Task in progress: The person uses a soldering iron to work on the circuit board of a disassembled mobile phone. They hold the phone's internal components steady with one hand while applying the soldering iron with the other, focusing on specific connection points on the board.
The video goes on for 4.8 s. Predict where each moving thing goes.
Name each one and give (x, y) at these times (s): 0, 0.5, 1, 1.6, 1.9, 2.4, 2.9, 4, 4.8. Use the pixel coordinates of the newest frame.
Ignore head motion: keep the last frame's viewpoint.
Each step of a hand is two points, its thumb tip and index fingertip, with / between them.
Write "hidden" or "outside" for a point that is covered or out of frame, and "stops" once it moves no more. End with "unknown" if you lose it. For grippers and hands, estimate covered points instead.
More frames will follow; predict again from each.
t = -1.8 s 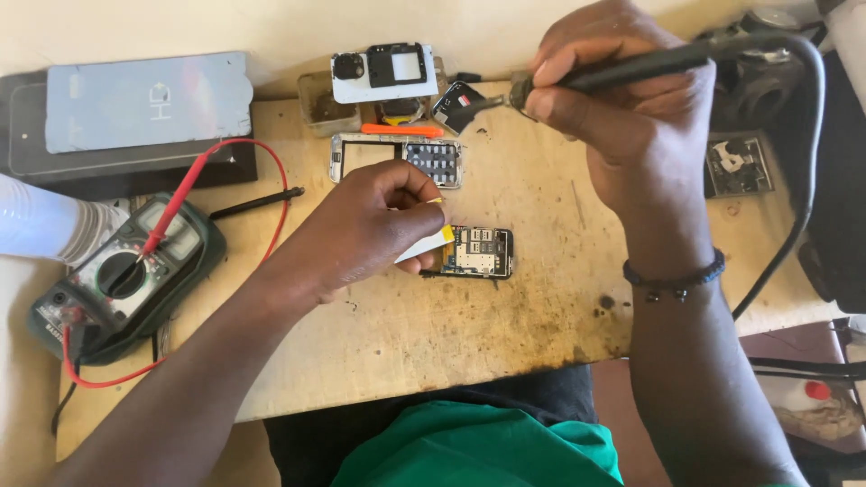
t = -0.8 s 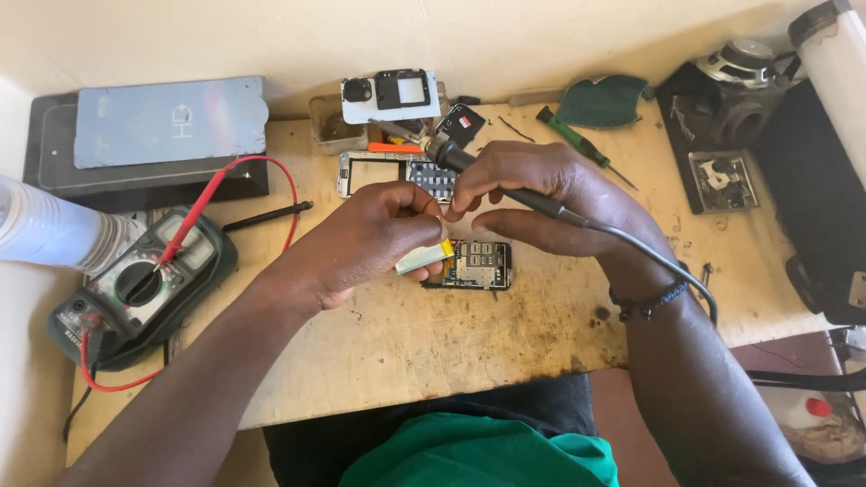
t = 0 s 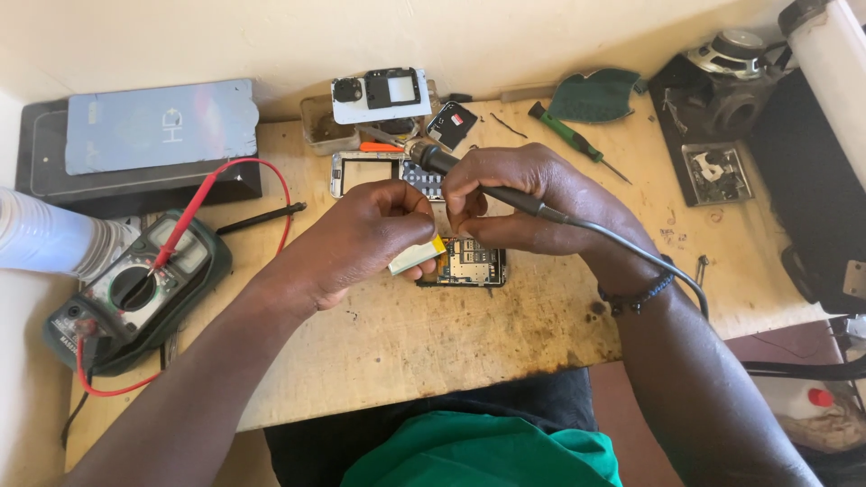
black soldering iron: (482, 181) (493, 166) (550, 90) (588, 80) (588, 103) (574, 128) (541, 158) (552, 120) (554, 127)
small white phone screen with yellow edge: (417, 256) (415, 255) (410, 253) (401, 230) (407, 233) (409, 234) (412, 233) (406, 233) (401, 236)
left hand: (440, 231)/(438, 227) (441, 233)/(435, 229) (430, 229)/(429, 235) (435, 241)/(430, 241) (437, 249)/(432, 231) (432, 243)/(436, 237) (433, 246)/(434, 232) (438, 240)/(440, 245) (433, 247)/(427, 259)
right hand: (458, 227)/(441, 210) (467, 199)/(443, 192) (575, 120)/(524, 64) (566, 84)/(563, 70) (595, 82)/(564, 117) (539, 129)/(527, 150) (502, 168)/(497, 187) (521, 115)/(510, 115) (522, 128)/(512, 128)

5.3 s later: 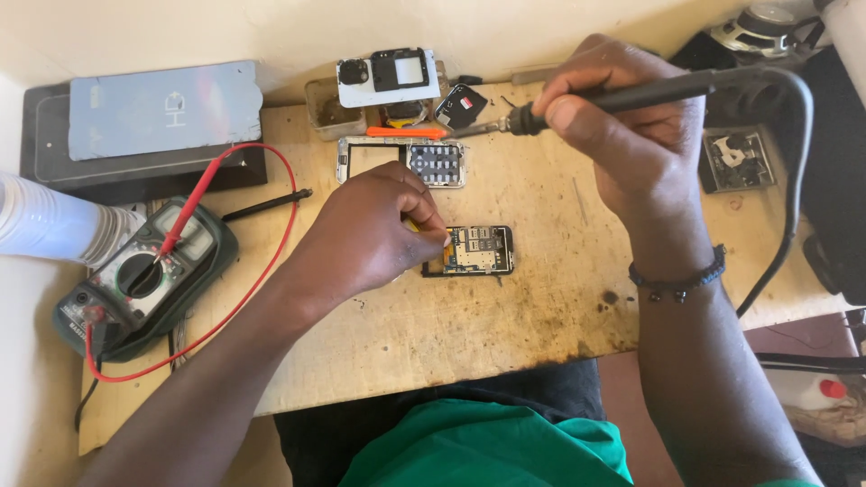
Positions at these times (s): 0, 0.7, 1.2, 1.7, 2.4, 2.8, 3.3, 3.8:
black soldering iron: (585, 108) (599, 92) (615, 71) (827, 29) outside outside (683, 25) (704, 24)
small white phone screen with yellow edge: (411, 226) (406, 272) (409, 269) (403, 250) stops
green-backed sandpaper piece: (603, 74) (603, 74) (603, 74) (603, 74) (653, 64) (647, 13) (509, 47) (522, 49)
left hand: (441, 242)/(439, 242) (437, 240)/(438, 245) (442, 231)/(440, 245) (492, 171)/(495, 178) (647, 100)/(621, 95) (630, 75)/(619, 67) (486, 77)/(451, 87) (504, 82)/(463, 96)
right hand: (555, 105)/(545, 108) (596, 55)/(587, 98) (638, 31)/(627, 60) outside/(841, 46) outside outside outside/(652, 15) (675, 9)/(678, 20)

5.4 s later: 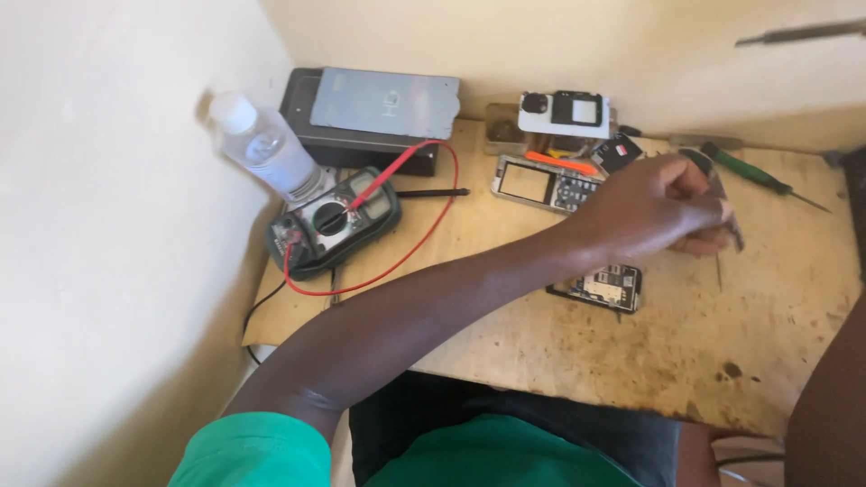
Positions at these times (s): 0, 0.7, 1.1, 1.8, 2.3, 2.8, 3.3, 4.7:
black soldering iron: (832, 28) (784, 85) (757, 94) (510, 88) (477, 94) (524, 49) (593, 13) outside
green-backed sandpaper piece: (717, 203) (681, 179) stops
multimeter with test leads: (334, 219) (334, 219) (334, 219) (334, 246) (287, 305) (278, 275) stops
bundle of silver solder wire: (335, 293) (335, 293) (335, 293) (335, 293) (335, 293) hidden hidden (645, 161)
left hand: (726, 214)/(718, 214) (650, 173)/(616, 211) (406, 191)/(405, 184) (388, 249)/(339, 196) (335, 296)/(284, 278) (347, 277)/(369, 283) (372, 273)/(387, 277) (697, 160)/(700, 158)
right hand: (852, 65)/(846, 59) (767, 100)/(799, 72) (803, 99)/(780, 83) (481, 71)/(484, 80) (469, 63)/(450, 86) (529, 14)/(495, 36) outside (848, 118)/(851, 104)

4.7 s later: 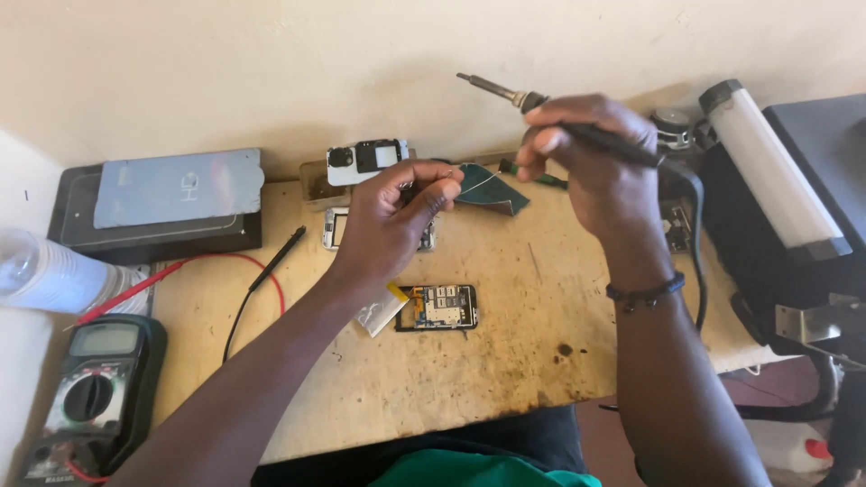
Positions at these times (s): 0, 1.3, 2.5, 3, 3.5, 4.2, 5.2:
black soldering iron: (568, 122) (549, 190) (579, 178) (510, 199) (487, 216) stops
bundle of silver solder wire: (422, 192) (437, 249) (390, 239) (353, 258) (361, 255) stops
left hand: (454, 185)/(462, 181) (443, 259)/(435, 279) (403, 251)/(405, 260) (372, 269)/(380, 279) (385, 278)/(394, 274) (390, 280)/(398, 272) (391, 281)/(401, 275)
right hand: (535, 135)/(534, 124) (502, 199)/(497, 199) (540, 181)/(535, 178) (494, 181)/(493, 190) (476, 199)/(474, 211) (478, 204)/(479, 216) (472, 203)/(476, 219)

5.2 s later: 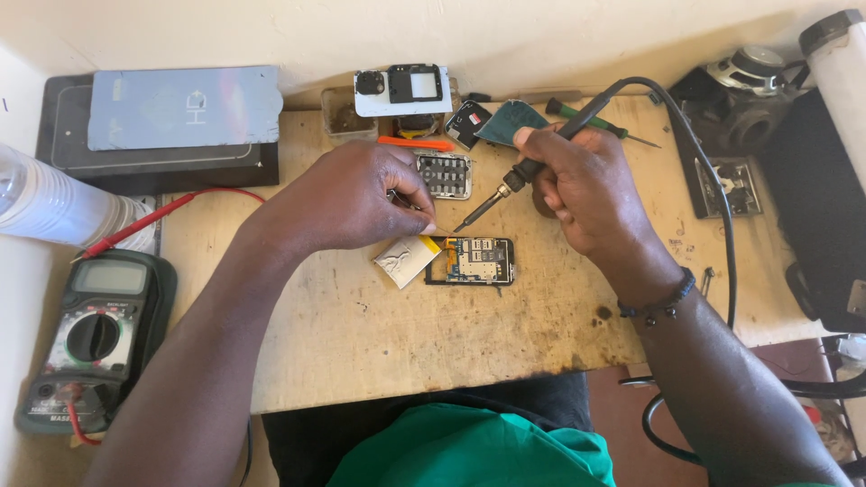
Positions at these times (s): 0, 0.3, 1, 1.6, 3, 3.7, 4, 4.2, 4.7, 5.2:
black soldering iron: (536, 162) (535, 163) (549, 153) (556, 166) (557, 169) (556, 169) (554, 170) (554, 169) (554, 169) (567, 160)
right hand: (524, 143)/(529, 162) (522, 141)/(526, 161) (528, 139)/(527, 147) (525, 173)/(517, 169) (525, 179)/(521, 171) (527, 181)/(519, 170) (522, 176)/(515, 166) (522, 180)/(515, 168) (521, 180)/(513, 173) (546, 158)/(539, 152)

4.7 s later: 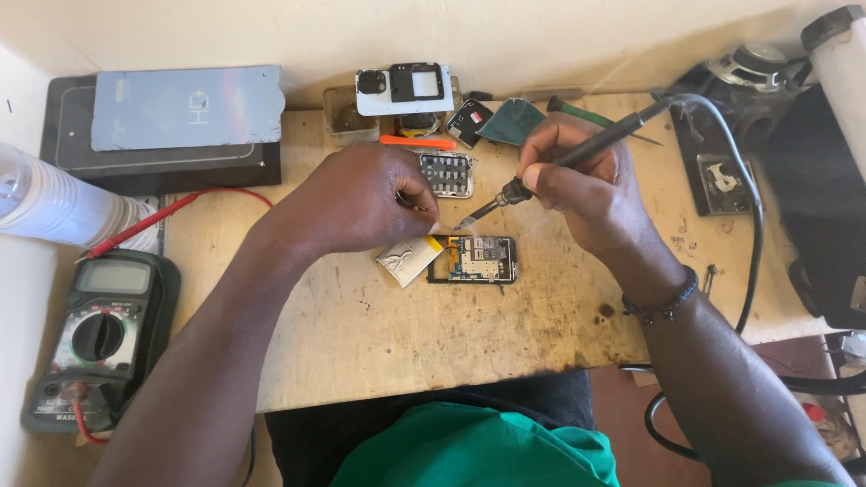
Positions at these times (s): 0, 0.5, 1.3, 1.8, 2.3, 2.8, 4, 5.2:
black soldering iron: (558, 166) (570, 157) (627, 122) (618, 123) (607, 133) (601, 134) (595, 140) (595, 143)
small white phone screen with yellow edge: (410, 260) (410, 260) (410, 260) (410, 260) (418, 250) (426, 238) (435, 248) (425, 259)
bundle of silver solder wire: (407, 202) (404, 195) (364, 199) (371, 181) (380, 162) stops
left hand: (435, 226)/(442, 219) (429, 216)/(436, 214) (380, 223)/(382, 230) (417, 227)/(416, 222) (418, 286)/(378, 249) (419, 249)/(402, 245) (453, 271)/(432, 250) (441, 243)/(426, 249)
right hand: (525, 178)/(517, 171) (549, 155)/(542, 150) (606, 98)/(613, 113) (611, 96)/(598, 115) (586, 111)/(575, 126) (580, 111)/(567, 131) (569, 124)/(564, 136) (571, 126)/(565, 142)

